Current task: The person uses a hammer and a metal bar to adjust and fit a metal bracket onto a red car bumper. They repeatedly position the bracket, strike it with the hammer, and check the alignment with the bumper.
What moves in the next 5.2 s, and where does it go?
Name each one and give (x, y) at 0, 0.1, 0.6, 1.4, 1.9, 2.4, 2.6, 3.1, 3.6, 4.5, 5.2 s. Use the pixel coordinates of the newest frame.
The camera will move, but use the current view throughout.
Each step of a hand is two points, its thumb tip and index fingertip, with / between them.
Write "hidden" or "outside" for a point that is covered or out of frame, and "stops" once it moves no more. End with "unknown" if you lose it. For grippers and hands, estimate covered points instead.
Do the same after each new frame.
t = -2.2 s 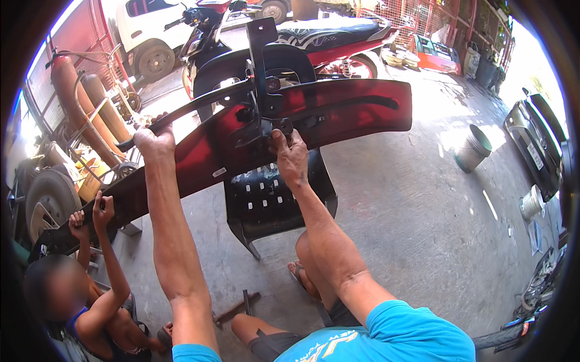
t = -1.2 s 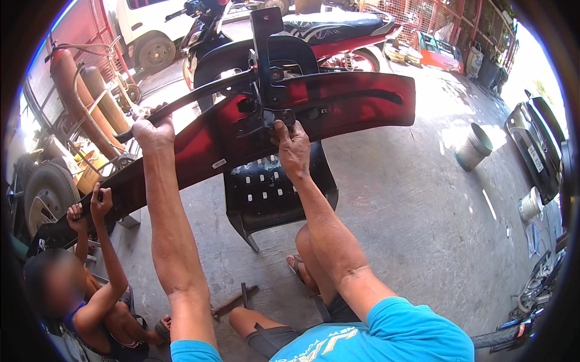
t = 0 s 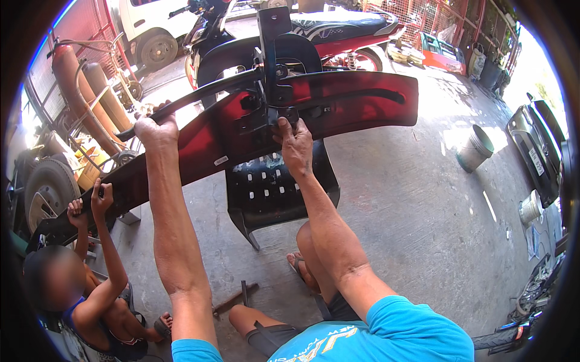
black metal bracket with long rod arm: (270, 87) (270, 87) (270, 86) (269, 91) (251, 109) (201, 247) (183, 287) (209, 336) (249, 337) (187, 347) outside
left hand: (143, 109)/(143, 108) (143, 108)/(143, 107) (142, 109)/(143, 107) (139, 113)/(145, 109) (117, 144)/(127, 136) (80, 260)/(92, 251) (80, 302)/(88, 289) (115, 323)/(125, 317) (187, 307)/(198, 306) outside/(187, 347) outside
right hand: (281, 117)/(280, 122) (280, 117)/(280, 122) (280, 118)/(279, 120) (280, 121)/(279, 123) (272, 129)/(269, 130) (210, 192)/(206, 187) (188, 235)/(178, 226) (212, 311)/(178, 292) (231, 330)/(199, 317) (161, 302)/(165, 308) (215, 301)/(221, 294)

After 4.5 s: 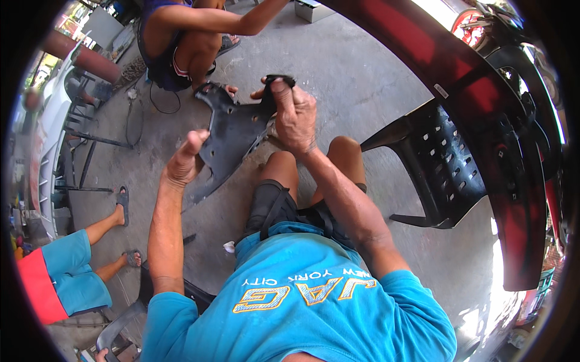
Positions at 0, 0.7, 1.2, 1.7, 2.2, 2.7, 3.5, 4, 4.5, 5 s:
black metal bracket with long rod arm: (231, 131) (191, 129) (195, 159) (212, 153) (217, 137) (224, 131) (224, 137) (221, 131) (220, 137) (213, 126)
ball-peen hammer with brown wooden handle: hidden (284, 139) (283, 144) (291, 114) (348, 83) (311, 136) (297, 135) (295, 123) (317, 132) (452, 179)
left hand: (181, 134)/(226, 130) (149, 163)/(200, 141) (143, 167)/(183, 168) (180, 134)/(205, 157) (188, 120)/(215, 139) (198, 112)/(219, 135) (204, 116)/(224, 140) (202, 113)/(220, 136) (208, 116)/(218, 136) (198, 109)/(212, 130)
right hand: (278, 79)/(266, 86) (284, 131)/(292, 133) (295, 156)/(295, 148) (291, 126)/(296, 122) (330, 103)/(327, 93) (307, 164)/(313, 147) (301, 161)/(308, 155) (301, 155)/(309, 153) (310, 152)/(320, 157) (347, 169)/(331, 128)

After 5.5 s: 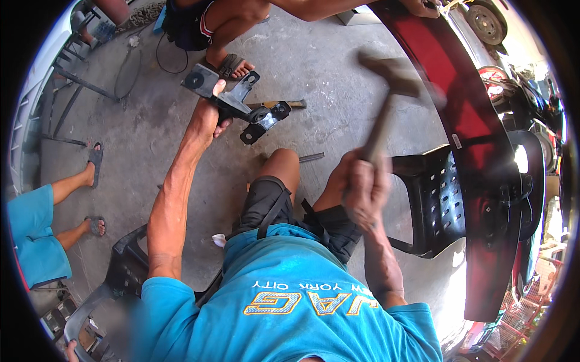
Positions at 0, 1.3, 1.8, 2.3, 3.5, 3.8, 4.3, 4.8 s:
black metal bracket with long rod arm: (234, 102) (259, 104) (256, 110) (285, 143) (271, 108) (292, 35) (290, 51) (292, 45)
ball-peen hammer with brown wooden handle: (382, 122) (325, 140) (352, 149) (306, 152) (305, 156) (326, 140) (336, 151) (324, 133)
left hand: (217, 80)/(227, 110) (248, 73)/(257, 96) (236, 80)/(237, 106) (248, 157)/(257, 151) (211, 101)/(236, 92) (222, 1)/(282, 50) (291, 54)/(282, 67) (300, 54)/(288, 67)
right hand: (360, 165)/(356, 159) (329, 171)/(342, 170) (340, 171)/(337, 178) (303, 162)/(308, 158) (300, 166)/(303, 164) (315, 163)/(320, 158) (327, 170)/(329, 168) (325, 153)/(330, 161)

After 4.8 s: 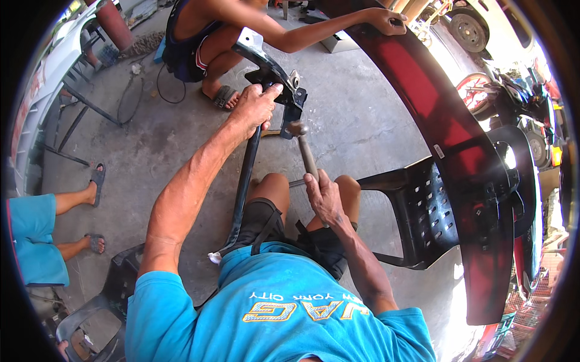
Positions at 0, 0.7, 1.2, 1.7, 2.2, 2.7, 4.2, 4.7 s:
black metal bracket with long rod arm: (275, 77) (285, 90) (268, 105) (258, 114) (277, 136) (418, 193) (503, 205) (498, 214)
ball-peen hammer with brown wooden handle: (307, 156) (302, 174) (426, 144) (331, 159) (291, 178) hidden (316, 200) (316, 200)
left hand: (282, 85)/(272, 98) (286, 96)/(275, 109) (275, 121)/(271, 107) (262, 128)/(256, 133) (264, 149)/(273, 144) (407, 197)/(416, 193) (495, 191)/(504, 189) (502, 206)/(505, 202)
right hand: (309, 174)/(314, 182) (300, 196)/(309, 205) (392, 177)/(388, 170) (318, 184)/(321, 194) (279, 185)/(289, 182) (401, 230)/(388, 207) (408, 208)/(428, 208) (406, 205)/(426, 206)

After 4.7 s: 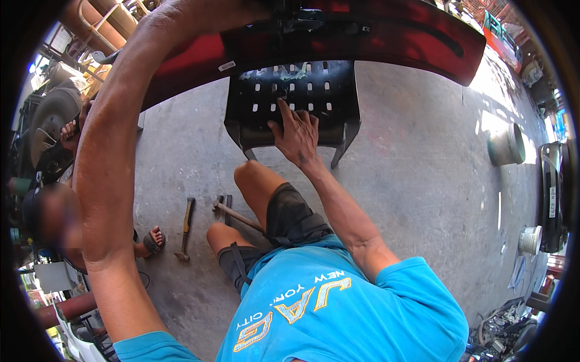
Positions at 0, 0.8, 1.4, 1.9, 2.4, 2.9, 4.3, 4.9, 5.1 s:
black metal bracket with long rod arm: (283, 14) (303, 17) outside outside outside outside outside outside outside
left hand: (267, 8)/outside (274, 2)/outside (259, 5)/outside (255, 5)/outside (257, 6)/outside (262, 2)/outside (257, 19)/(260, 6) (264, 8)/(265, 1) (264, 10)/(265, 3)

